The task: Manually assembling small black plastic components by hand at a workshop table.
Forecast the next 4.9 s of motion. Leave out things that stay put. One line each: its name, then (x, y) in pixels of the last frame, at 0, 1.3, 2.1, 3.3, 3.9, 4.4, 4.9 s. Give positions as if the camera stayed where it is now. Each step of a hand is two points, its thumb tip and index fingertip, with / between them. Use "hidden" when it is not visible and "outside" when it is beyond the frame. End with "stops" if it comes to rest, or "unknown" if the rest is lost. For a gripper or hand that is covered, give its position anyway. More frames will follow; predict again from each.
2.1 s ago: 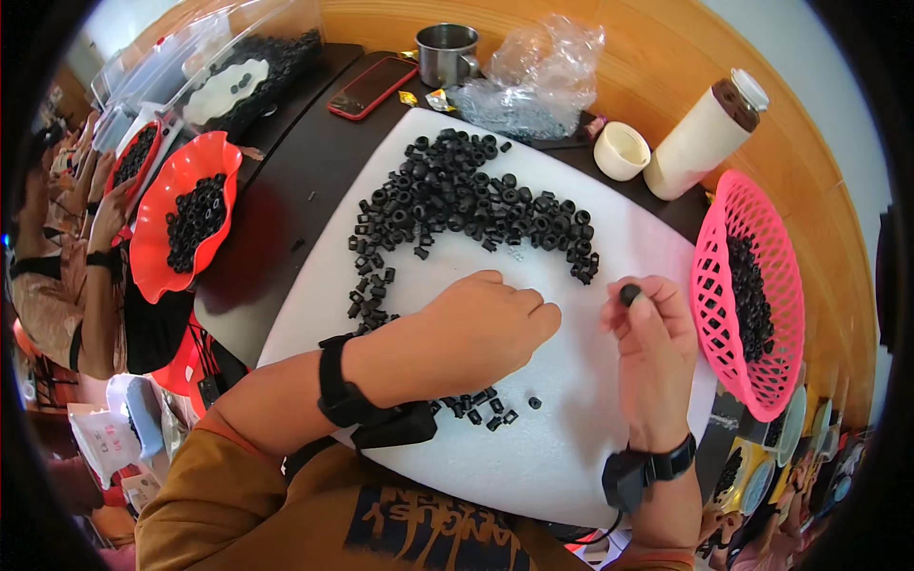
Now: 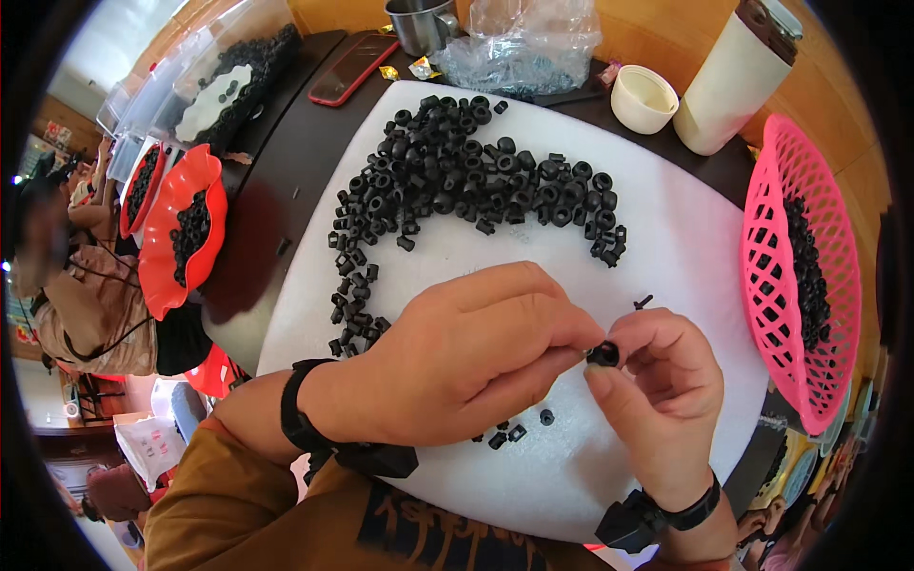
round black plastic cap: (604, 354) hidden (636, 314) (605, 369) (593, 374) (584, 373) (591, 382)
small metal spring: (590, 353) hidden (639, 305) (604, 362) (590, 369) hidden hidden
small black plastic plunger: hidden hidden hidden (570, 337) (576, 348) (580, 369) hidden
left hand: (553, 355)/(594, 333) (548, 364)/(603, 345) (531, 420)/(557, 404) (555, 362)/(578, 321) (559, 364)/(596, 335) (545, 364)/(602, 350) (568, 399)/(630, 365)
right hand: (592, 375)/(615, 335) (587, 385)/(616, 310) (649, 331)/(633, 299) (593, 391)/(600, 359) (580, 394)/(589, 361) (570, 391)/(584, 363) (599, 414)/(597, 385)

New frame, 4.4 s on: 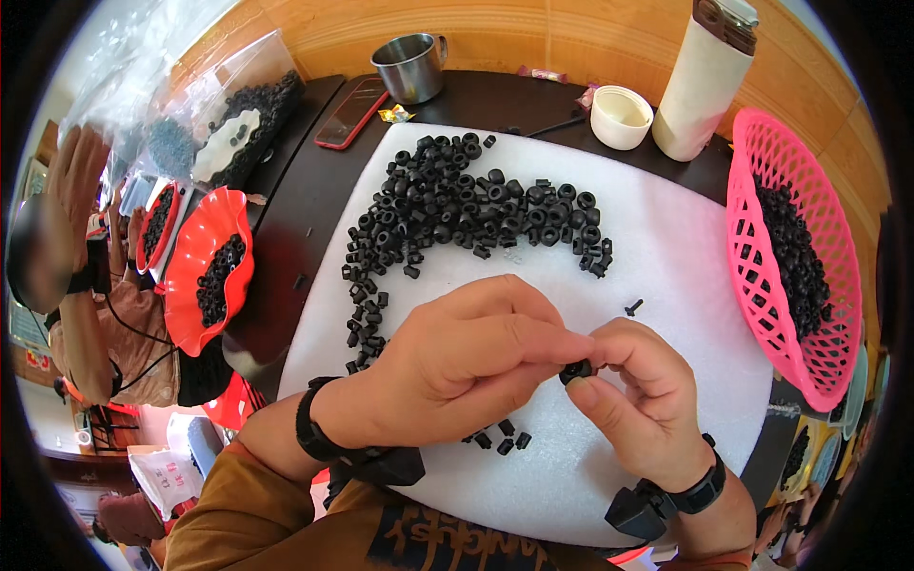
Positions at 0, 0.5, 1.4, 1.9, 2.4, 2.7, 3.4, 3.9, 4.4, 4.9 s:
round black plastic cap: (577, 373) (584, 381) (598, 396) (593, 386) (589, 388) (587, 388) (582, 387) (583, 394) (584, 395) (577, 392)
left hand: (538, 366)/(587, 347) (565, 399)/(614, 359) (557, 396)/(604, 361) (567, 402)/(602, 352) (571, 395)/(603, 346) (557, 381)/(597, 349) (567, 397)/(591, 347) (568, 400)/(592, 356) (567, 400)/(594, 349) (553, 408)/(560, 351)
right hand: (565, 391)/(576, 364) (597, 413)/(593, 386) (596, 412)/(589, 386) (604, 384)/(578, 368) (608, 383)/(576, 363) (602, 389)/(572, 369) (601, 377)/(570, 361) (609, 380)/(569, 371) (602, 381)/(576, 379) (588, 376)/(565, 375)

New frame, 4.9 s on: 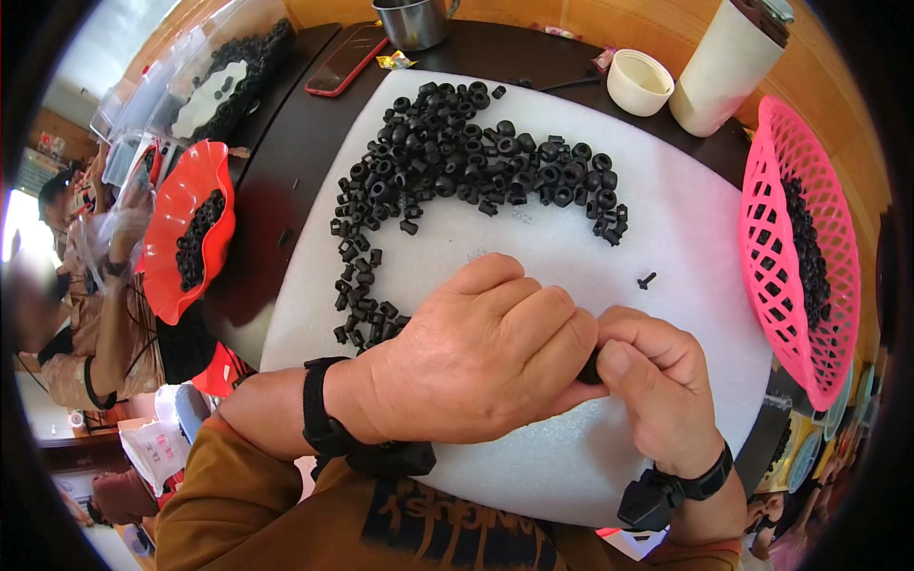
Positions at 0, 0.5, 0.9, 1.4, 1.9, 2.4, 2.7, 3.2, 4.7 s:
round black plastic cap: (590, 368) (586, 356) (584, 360) (591, 361) (587, 365) (587, 373) (573, 383) hidden hidden
left hand: (560, 382)/(574, 322) (561, 381)/(571, 319) (563, 385)/(574, 324) (561, 384)/(563, 338) (574, 385)/(581, 333) (571, 351)/(544, 350) (571, 365)/(540, 363) (569, 340)/(559, 333) (526, 394)/(543, 370)
right hand: (606, 352)/(579, 349) (608, 352)/(569, 369) (611, 358)/(567, 366) (610, 347)/(568, 370) (611, 357)/(568, 371) (589, 388)/(567, 369) (573, 394)/(562, 372) (578, 376)/(565, 363) (665, 236)/(619, 258)

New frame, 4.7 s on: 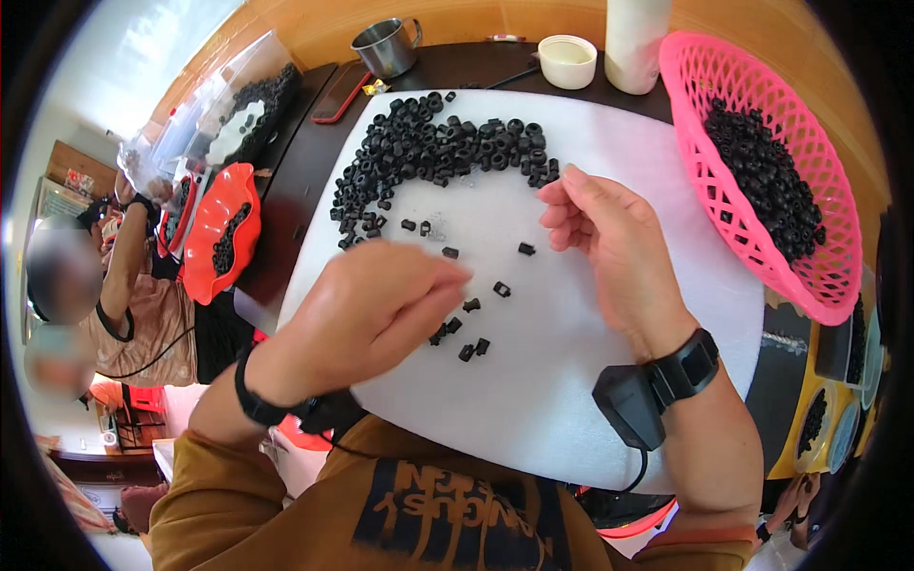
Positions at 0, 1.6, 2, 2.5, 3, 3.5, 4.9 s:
round black plastic cap: hidden hidden hidden hidden (532, 180) (526, 179) (511, 233)
left hand: (447, 307)/(462, 288) (440, 220)/(444, 212) (442, 211)/(446, 206) (455, 206)/(449, 207) (465, 204)/(460, 191) (472, 211)/(469, 200) (458, 235)/(471, 218)

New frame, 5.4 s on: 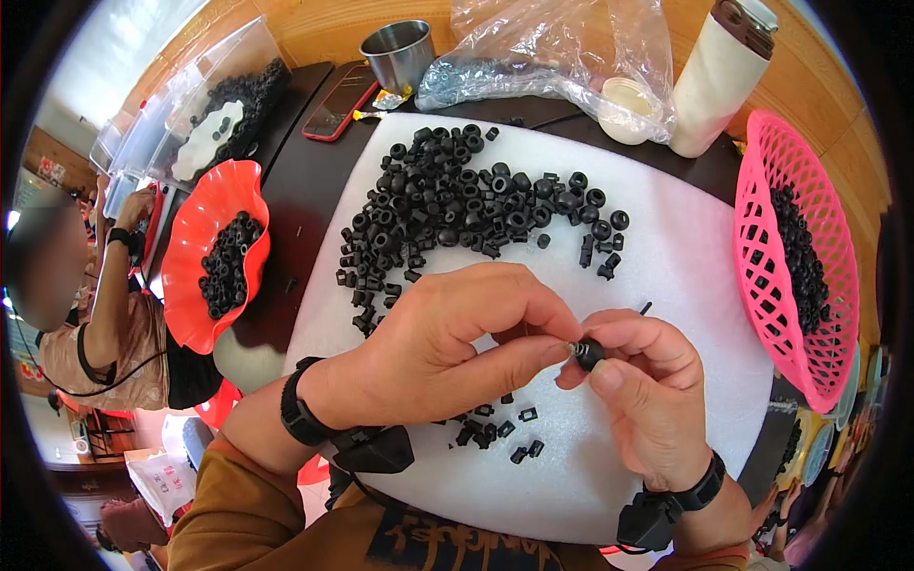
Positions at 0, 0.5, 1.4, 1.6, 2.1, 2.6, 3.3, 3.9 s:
round black plastic cap: (588, 354) (586, 361) (608, 351) (608, 353) (608, 357) (607, 360) (604, 360) (593, 361)
left hand: (548, 354)/(561, 339) (548, 363)/(561, 348) (545, 360)/(559, 347) (546, 361)/(556, 344) (549, 374)/(567, 352) (553, 365)/(553, 351) (556, 367)/(551, 359) (551, 351)/(552, 347)
right hand: (596, 380)/(597, 327) (572, 394)/(604, 292) (597, 374)/(603, 299) (592, 371)/(578, 347) (586, 369)/(579, 363) (583, 367)/(586, 351) (579, 363)/(586, 352) (573, 365)/(577, 352)

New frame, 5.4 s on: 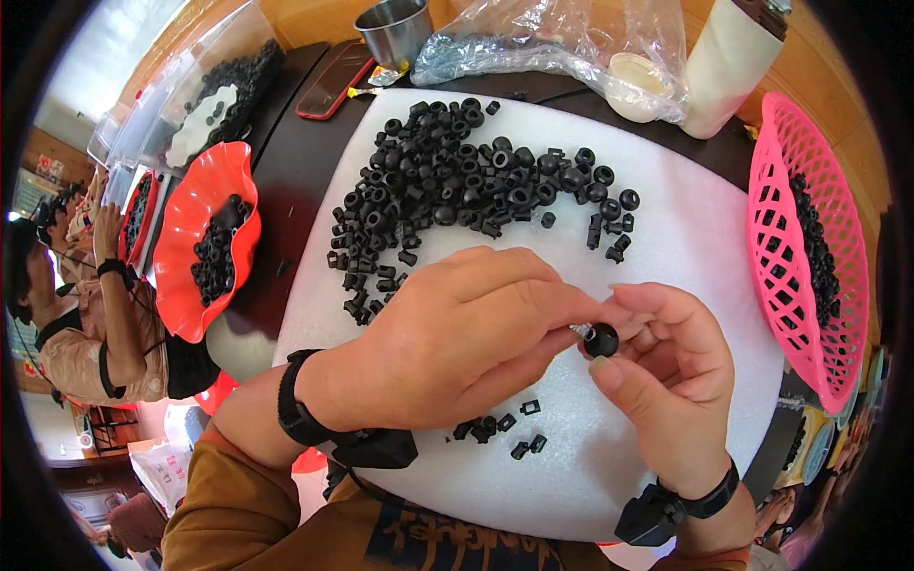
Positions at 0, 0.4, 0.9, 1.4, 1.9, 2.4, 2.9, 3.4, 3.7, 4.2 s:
round black plastic cap: (601, 340) (593, 354) (593, 363) (604, 377) (695, 293) (700, 344) (664, 332) (618, 347) (607, 352) (598, 356)
small metal spring: (587, 331) hidden hidden hidden (695, 283) (695, 335) (659, 327) (615, 343) hidden hidden
small black plastic plunger: hidden hidden hidden hidden (600, 326) (587, 314) (569, 299) (586, 336) (585, 345) (587, 363)
left hand: (552, 334)/(590, 305) (548, 334)/(589, 309) (527, 361)/(601, 335) (534, 361)/(611, 334) (535, 313)/(580, 290) (573, 340)/(584, 336) (541, 314)/(559, 276) (567, 354)/(601, 323) (569, 357)/(598, 332) (560, 359)/(598, 332)
right hand: (593, 379)/(616, 288) (581, 389)/(603, 309) (579, 393)/(606, 300) (576, 411)/(578, 347) (717, 312)/(659, 273) (708, 360)/(671, 332) (660, 348)/(629, 326) (613, 364)/(592, 350) (598, 370)/(588, 354) (583, 372)/(587, 351)

